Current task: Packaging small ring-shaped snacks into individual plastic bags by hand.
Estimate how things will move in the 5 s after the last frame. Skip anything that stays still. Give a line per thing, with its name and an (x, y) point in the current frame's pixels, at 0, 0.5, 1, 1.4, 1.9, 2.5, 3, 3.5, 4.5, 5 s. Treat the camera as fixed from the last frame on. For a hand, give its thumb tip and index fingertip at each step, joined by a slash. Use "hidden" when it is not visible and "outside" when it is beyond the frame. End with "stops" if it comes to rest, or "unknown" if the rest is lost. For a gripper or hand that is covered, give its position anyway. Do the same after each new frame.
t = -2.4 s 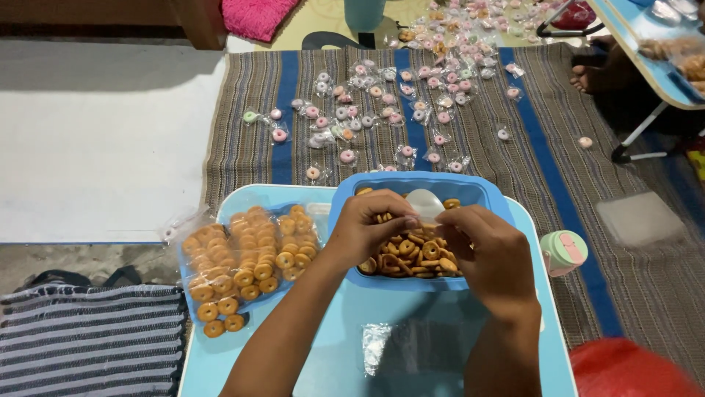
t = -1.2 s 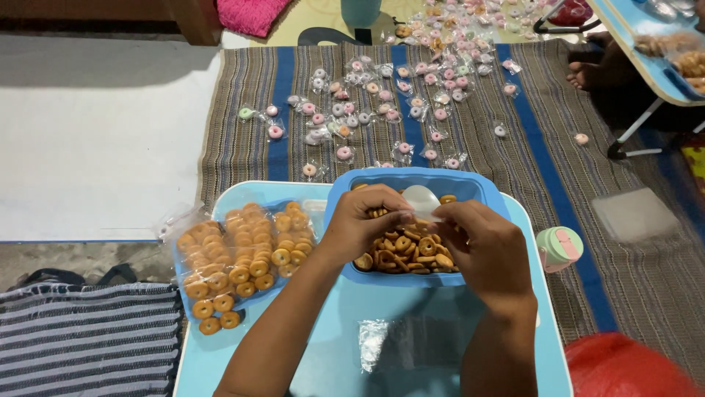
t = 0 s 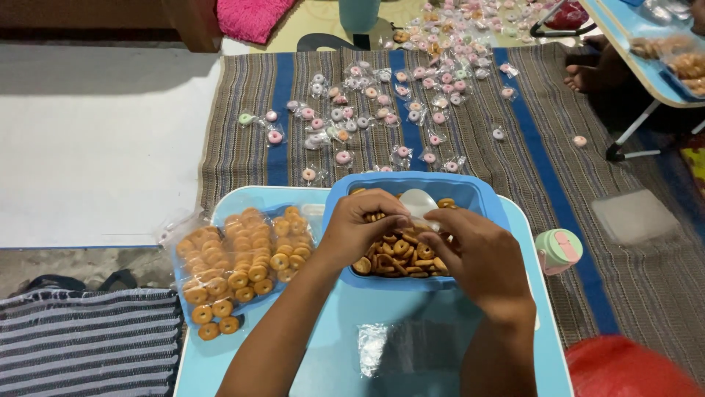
left hand: (407, 216)/(406, 214) (406, 217)/(406, 213) (407, 217)/(406, 213) (408, 218)/(408, 214) (408, 220)/(408, 216) (400, 212)/(404, 202) (399, 211)/(401, 202) (395, 214)/(400, 200) (391, 213)/(398, 203) (392, 218)/(405, 208)
right hand: (423, 231)/(425, 216) (424, 228)/(427, 215) (425, 228)/(426, 217) (424, 229)/(422, 221) (435, 225)/(436, 222) (434, 206)/(432, 204) (437, 215)/(429, 197) (445, 221)/(430, 203) (462, 195)/(442, 187) (441, 219)/(432, 191)

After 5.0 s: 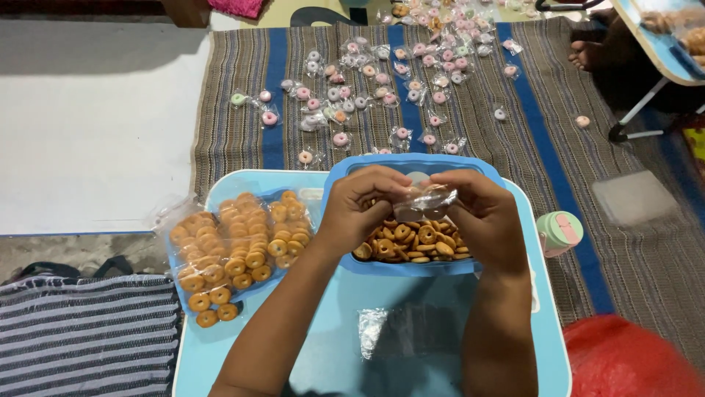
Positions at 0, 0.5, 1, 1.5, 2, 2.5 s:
left hand: (393, 202)/(407, 191) (400, 202)/(405, 191) (406, 205)/(401, 192) (403, 198)/(394, 164) (451, 240)/(443, 242) (426, 277)/(416, 275)
right hand: (444, 202)/(436, 173) (441, 211)/(433, 192) (435, 208)/(426, 194) (451, 192)/(455, 169) (448, 52)/(443, 48) (428, 211)/(424, 178)

